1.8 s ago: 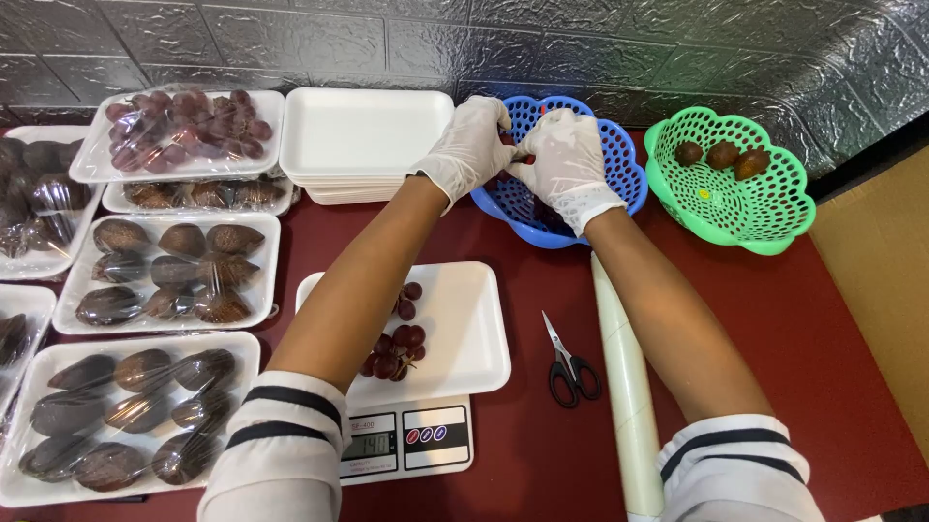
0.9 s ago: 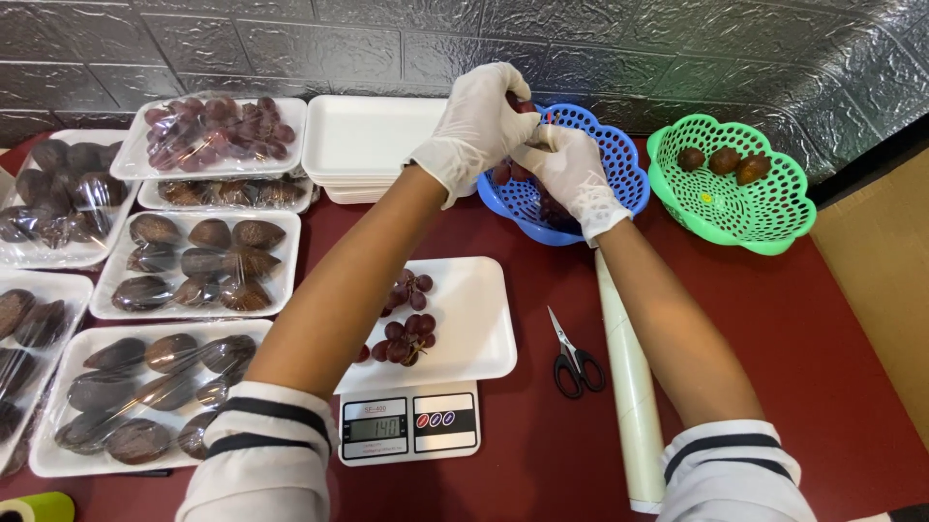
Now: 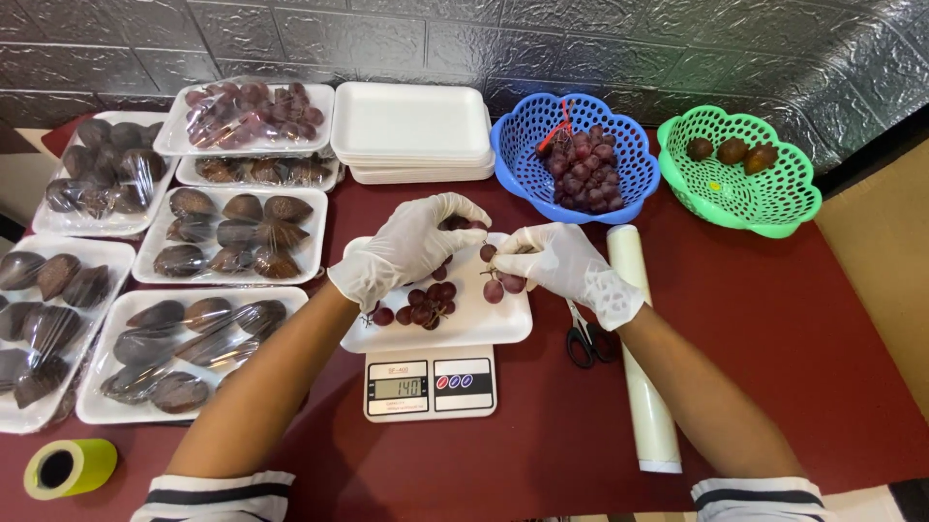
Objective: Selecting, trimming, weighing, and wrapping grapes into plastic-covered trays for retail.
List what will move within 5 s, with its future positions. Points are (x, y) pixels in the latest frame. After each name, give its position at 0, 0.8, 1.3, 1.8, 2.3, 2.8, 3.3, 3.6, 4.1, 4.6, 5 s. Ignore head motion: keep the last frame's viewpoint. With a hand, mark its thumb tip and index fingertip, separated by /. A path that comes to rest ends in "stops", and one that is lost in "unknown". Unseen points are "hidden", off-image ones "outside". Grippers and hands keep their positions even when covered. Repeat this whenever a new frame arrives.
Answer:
small sprig of light red grapes: (499, 277) (482, 277) (478, 273) (480, 274) (480, 272) (482, 271) (480, 271) (484, 273) (471, 277) stops
small sprig of dark red grapes: (464, 225) (441, 256) (444, 248) (449, 250) (447, 249) (447, 250) (448, 251) (449, 251) (443, 249) (443, 249) (409, 263)
left hand: (487, 234)/(483, 215) (470, 252)/(469, 230) (472, 251)/(474, 232) (472, 261)/(467, 239) (465, 271)/(462, 243) (464, 271)/(460, 243) (467, 267)/(465, 240) (466, 267)/(464, 240) (464, 266)/(460, 241) (462, 268)/(459, 244) (453, 265)/(452, 234)
right hand: (496, 270)/(496, 264) (490, 254)/(492, 250) (492, 255)/(491, 249) (488, 258)/(487, 250) (481, 258)/(481, 248) (486, 255)/(485, 243) (489, 268)/(480, 243) (483, 276)/(497, 265) (479, 269)/(483, 263) (474, 276)/(473, 265) (482, 281)/(481, 256)

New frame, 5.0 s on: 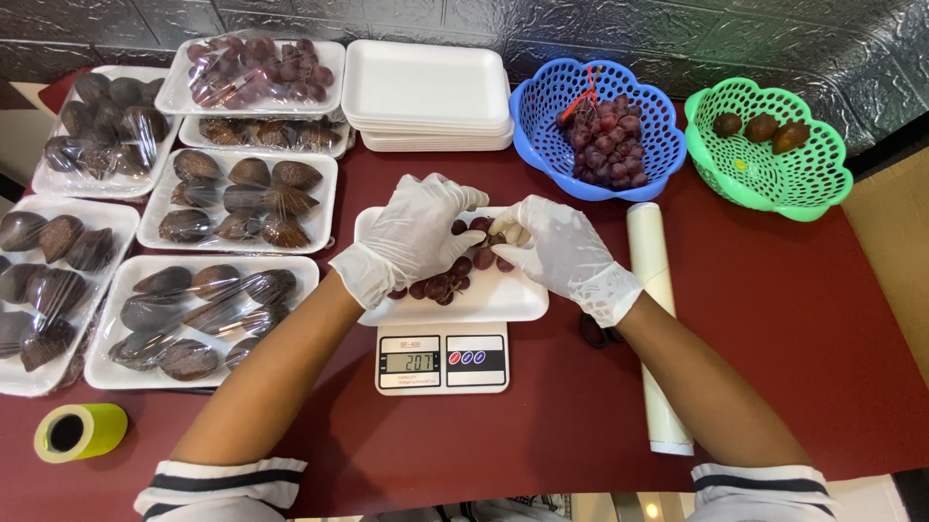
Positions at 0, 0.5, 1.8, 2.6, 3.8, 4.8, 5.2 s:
left hand: (470, 241)/(470, 208) (441, 296)/(430, 265) (424, 281)/(430, 251) (382, 299)/(379, 259) (430, 274)/(422, 248) (587, 181)/(563, 168) (588, 133)/(569, 128)
right hand: (499, 258)/(499, 232) (470, 271)/(448, 241) (459, 280)/(461, 264) (442, 294)/(432, 253) (523, 263)/(522, 231) (666, 209)/(673, 170) (679, 167)/(683, 137)

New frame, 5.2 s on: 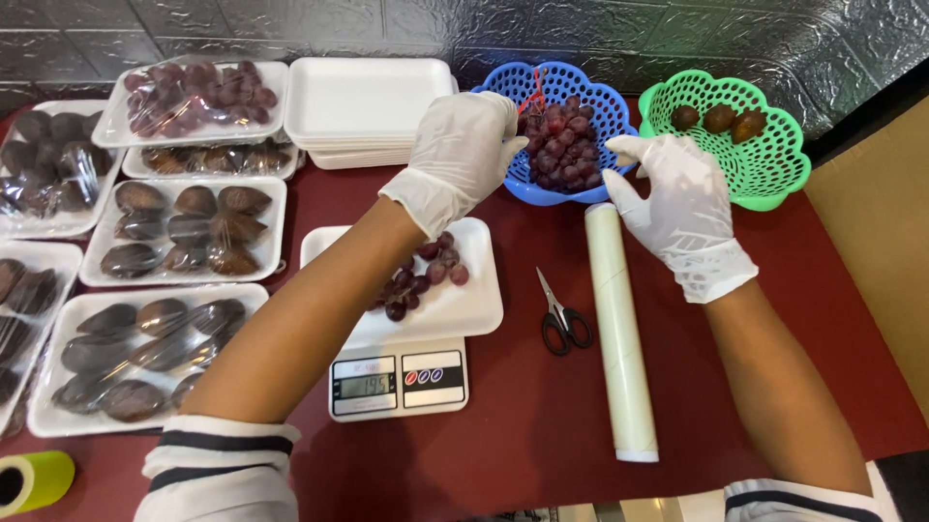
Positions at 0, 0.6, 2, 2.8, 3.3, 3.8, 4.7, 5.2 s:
large grape bunch with red tie: (560, 145) (562, 137) (559, 127) (567, 122) (557, 124) stops
left hand: (522, 143)/(500, 139) (516, 98)/(566, 73) (531, 68)/(531, 73) (543, 88)/(545, 97) (540, 116)/(534, 109) (535, 127)/(529, 116) stops
right hand: (610, 173)/(610, 142) (564, 169)/(600, 120) (573, 156)/(576, 86) (593, 135)/(594, 79) (598, 158)/(606, 96) (558, 287)/(566, 257) (566, 326)/(564, 285) (570, 330)/(572, 282)

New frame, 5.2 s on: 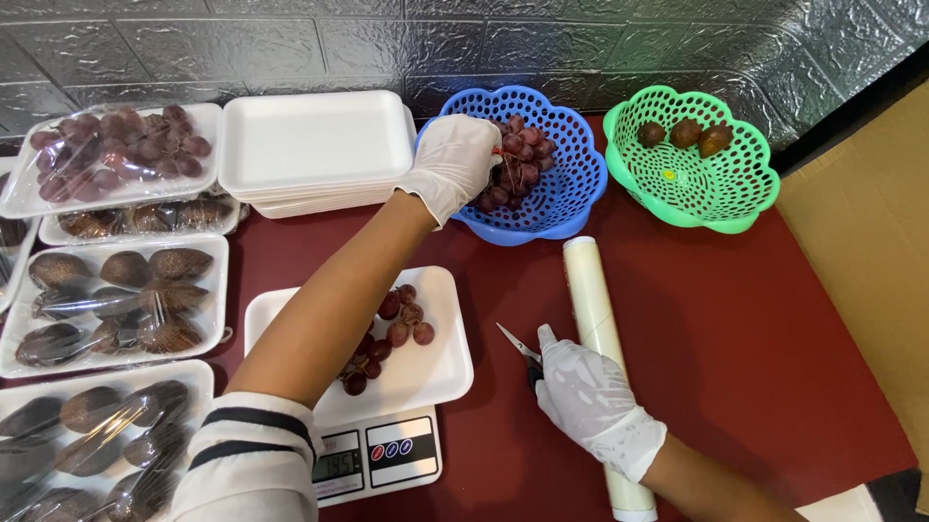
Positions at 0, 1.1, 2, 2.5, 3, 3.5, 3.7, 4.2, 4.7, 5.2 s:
black-handled scissors: (531, 358) (549, 226) (525, 201) (525, 202) (529, 207) (526, 357) (525, 368) (524, 373) (531, 380) (531, 380)
left hand: (495, 158)/(483, 156) (492, 167)/(484, 140) (479, 202)/(457, 162) (479, 202)/(458, 167) (481, 200)/(459, 167) stops
right hand: (546, 380)/(545, 328) (549, 244)/(555, 222) (526, 214)/(535, 198) (522, 217)/(539, 201) (529, 220)/(530, 219) (533, 378)/(552, 380) (530, 390)/(548, 391) (531, 396)/(533, 379) (509, 376)/(538, 376) (490, 203)/(502, 183)

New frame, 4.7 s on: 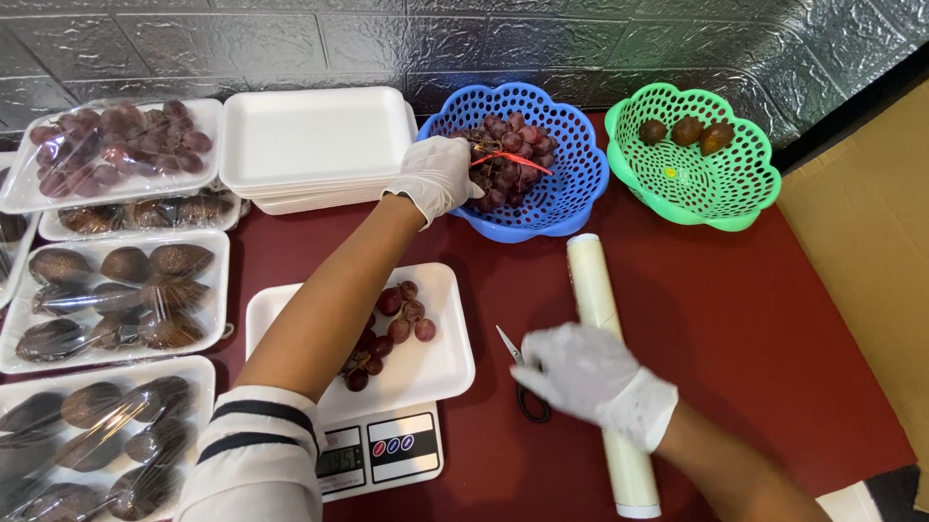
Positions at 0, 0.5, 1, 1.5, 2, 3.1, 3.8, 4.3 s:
small cluster of purple grapes: hidden hidden hidden hidden (481, 176) (375, 249) (364, 385) (387, 383)
left hand: (483, 197)/(460, 164) (480, 190)/(457, 160) (480, 191)/(460, 154) (475, 193)/(459, 158) (483, 203)/(463, 155) (382, 275)/(390, 227) (369, 421)/(375, 365) (385, 398)/(382, 347)
right hand: (510, 373)/(539, 373) (492, 200)/(504, 180) (486, 191)/(494, 181) (484, 191)/(491, 183) (493, 175)/(495, 171) (398, 241)/(401, 228) (391, 381)/(394, 362) (406, 401)/(406, 384)

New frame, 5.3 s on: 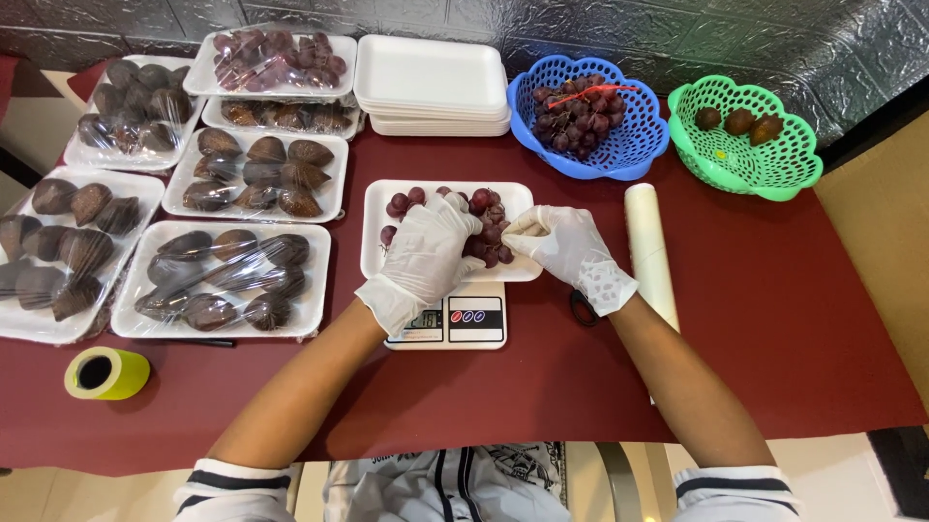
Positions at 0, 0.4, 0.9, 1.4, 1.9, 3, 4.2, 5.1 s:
black-handled scissors: (584, 303) (584, 303) (584, 303) (584, 303) (584, 303) (584, 303) (584, 287) (603, 163)
left hand: (470, 266)/(474, 230) (465, 259)/(470, 232) (468, 262)/(478, 230) (463, 263)/(475, 229) (465, 261)/(477, 226) (494, 201)/(495, 188) (529, 161)/(522, 149) (540, 128)/(534, 107)
right hand: (509, 246)/(508, 231) (513, 249)/(510, 238) (517, 242)/(518, 232) (518, 239)/(522, 227) (518, 234)/(523, 224) (583, 261)/(591, 254) (594, 303)/(599, 273) (602, 157)/(613, 154)

